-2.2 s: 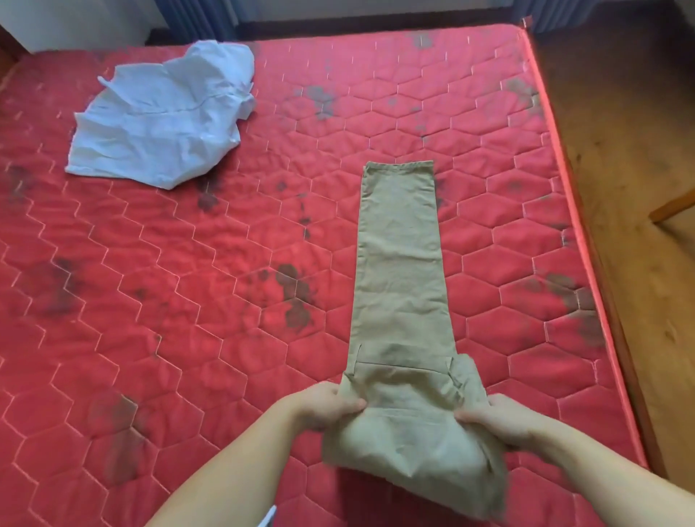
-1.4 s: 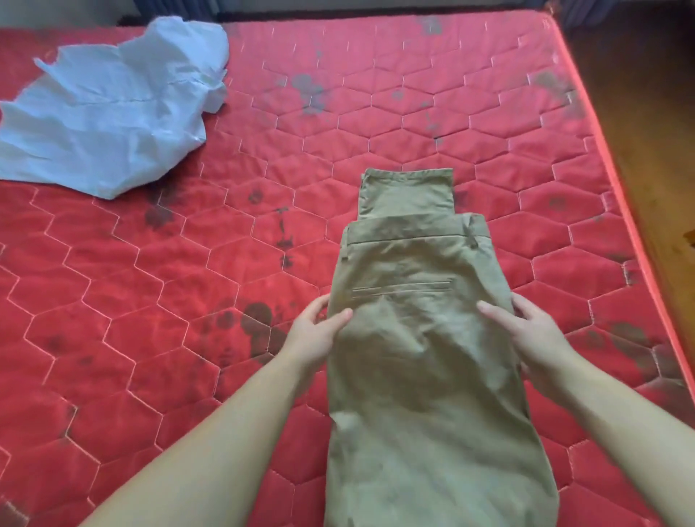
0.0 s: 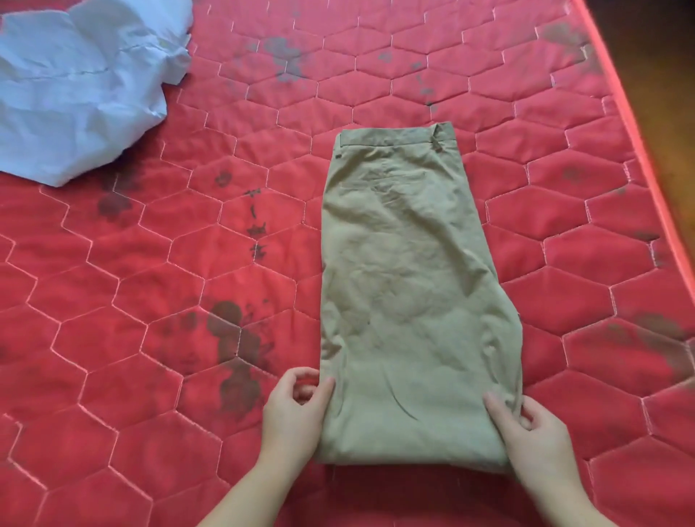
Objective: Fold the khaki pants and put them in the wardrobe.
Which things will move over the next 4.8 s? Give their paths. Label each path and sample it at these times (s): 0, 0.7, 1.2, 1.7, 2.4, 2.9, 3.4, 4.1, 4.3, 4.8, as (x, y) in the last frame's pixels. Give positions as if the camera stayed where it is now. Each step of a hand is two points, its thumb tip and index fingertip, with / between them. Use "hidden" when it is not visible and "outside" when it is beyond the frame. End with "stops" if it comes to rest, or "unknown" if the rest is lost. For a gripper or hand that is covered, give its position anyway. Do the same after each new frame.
khaki pants: (415, 299) (417, 355) (414, 358) (417, 371) (421, 393) (420, 410) (415, 448) (419, 428) (417, 391) (405, 371)
left hand: (331, 379)/(324, 378) (339, 489)/(334, 503) (334, 510)/(326, 511) outside/(336, 496) outside (356, 509)/(348, 513) (343, 501)/(348, 515) (344, 478)/(346, 434) (331, 375)/(329, 358) (328, 343)/(315, 314)
right hand: (484, 397)/(487, 412) (498, 526)/outside (491, 519)/(494, 526) outside/(497, 520) outside (520, 497)/(517, 514) outside (494, 477)/(478, 441) (488, 363)/(481, 349) (474, 353)/(470, 342)

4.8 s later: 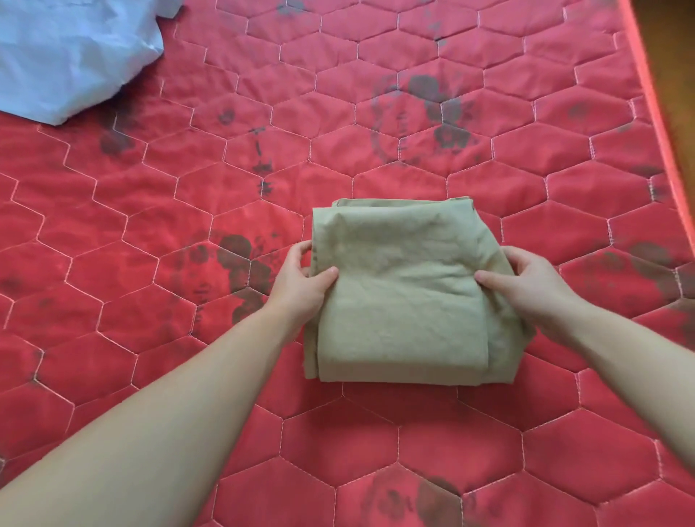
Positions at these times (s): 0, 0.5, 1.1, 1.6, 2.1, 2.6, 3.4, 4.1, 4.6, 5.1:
khaki pants: (410, 293) (407, 283) (402, 277) (402, 278) (404, 282) (405, 270) (420, 436) (410, 420) (415, 397) (409, 398)
left hand: (337, 269)/(324, 243) (341, 251)/(319, 200) (419, 307)/(394, 221) (414, 307)/(391, 238) (387, 378)/(371, 305) (355, 342)/(378, 296) (341, 422)/(346, 415) (325, 394)/(335, 385) (368, 384)/(360, 332) (401, 394)/(391, 341)
right hand: (477, 276)/(473, 265) (474, 257)/(474, 254) (404, 260)/(405, 221) (404, 252)/(409, 212) (432, 385)/(432, 321) (453, 362)/(429, 313) (480, 456)/(465, 449) (479, 407)/(463, 397) (472, 369)/(483, 381) (421, 377)/(424, 338)

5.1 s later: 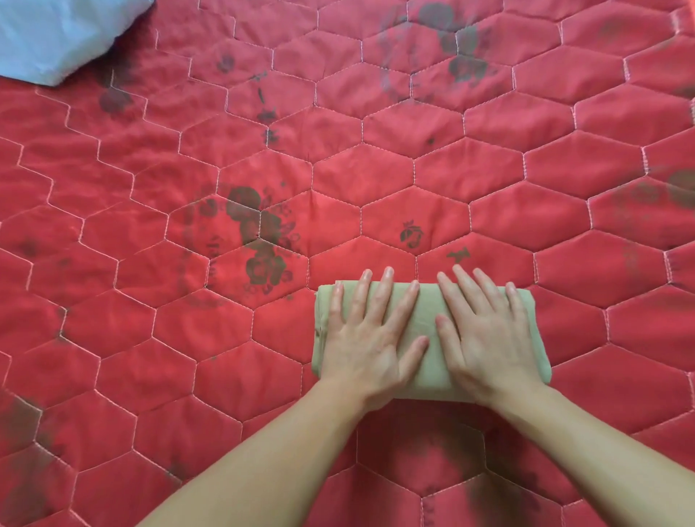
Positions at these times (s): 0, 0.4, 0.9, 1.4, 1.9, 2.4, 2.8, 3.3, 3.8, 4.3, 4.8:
khaki pants: (429, 339) (432, 338) (434, 362) (424, 376) hidden hidden hidden hidden hidden hidden hidden
left hand: (421, 334)/(408, 284) (428, 330)/(398, 273) (424, 358)/(388, 327) (418, 367)/(413, 375) unknown
right hand: (441, 316)/(443, 280) (444, 318)/(460, 279) (480, 374)/(515, 367) (438, 374)/(428, 356) unknown

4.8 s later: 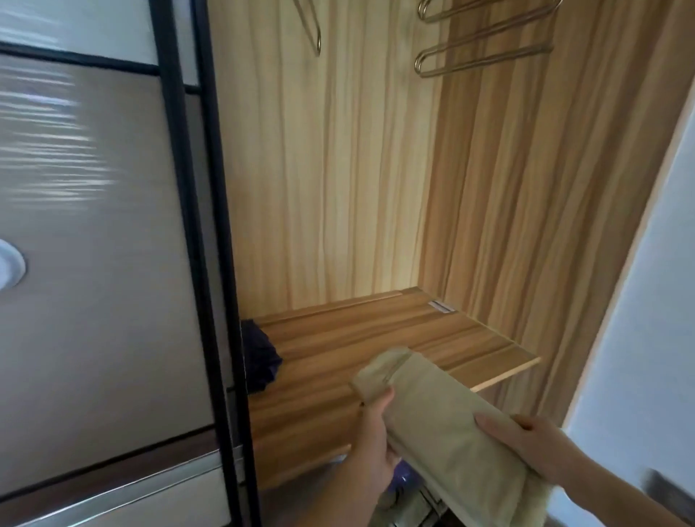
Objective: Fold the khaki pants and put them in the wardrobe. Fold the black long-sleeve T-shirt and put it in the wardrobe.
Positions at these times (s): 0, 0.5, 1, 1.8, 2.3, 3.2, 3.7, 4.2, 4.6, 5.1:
khaki pants: (447, 437) (395, 371) (382, 347) (323, 310) (333, 308) hidden hidden hidden hidden hidden
left hand: (403, 392)/(408, 400) (352, 379)/(326, 384) (351, 380)/(348, 349) (306, 341)/(293, 317) (404, 319)/(394, 309) outside unknown
right hand: (472, 420)/(484, 446) (394, 355)/(400, 348) (389, 377)/(388, 339) (341, 331)/(343, 304) (447, 317)/(448, 299) unknown

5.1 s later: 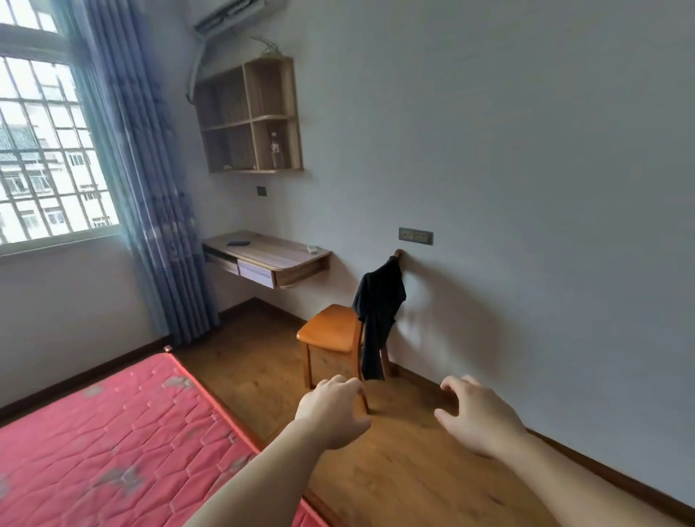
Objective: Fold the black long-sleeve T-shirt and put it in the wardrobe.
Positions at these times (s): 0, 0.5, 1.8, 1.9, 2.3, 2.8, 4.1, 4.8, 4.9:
black long-sleeve T-shirt: (379, 304) (379, 304) (383, 300) (381, 303) (377, 301) (358, 282) outside outside outside
left hand: (374, 410)/(367, 380) (402, 295)/(397, 286) (379, 271)/(374, 272) (377, 271)/(372, 274) (367, 264)/(367, 267) (349, 242)/(350, 244) outside outside outside
right hand: (434, 402)/(438, 381) (435, 290)/(437, 282) (390, 259)/(386, 256) (387, 263)/(383, 262) (384, 259)/(385, 263) (362, 230)/(362, 232) (213, 439)/(218, 425) outside outside

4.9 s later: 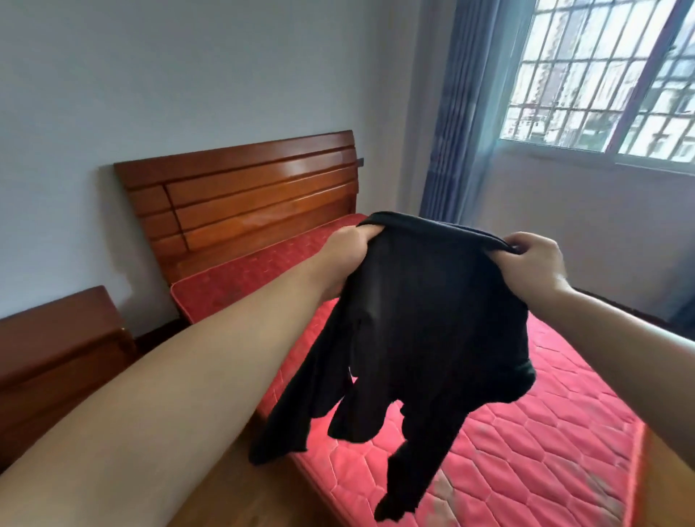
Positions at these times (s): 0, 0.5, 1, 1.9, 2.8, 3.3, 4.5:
black long-sleeve T-shirt: (424, 321) (401, 267) (406, 239) (406, 256) (420, 251) (412, 256) (432, 255)
left hand: (381, 227)/(395, 240) (405, 190)/(412, 199) (400, 179)/(402, 189) (436, 195)/(439, 210) (424, 217)/(428, 222) (430, 183)/(445, 199) (414, 220)/(420, 223)
right hand: (486, 245)/(488, 250) (428, 253)/(434, 267) (439, 168)/(429, 177) (428, 227)/(423, 235) (486, 190)/(479, 192) (427, 218)/(432, 231) (514, 164)/(505, 178)

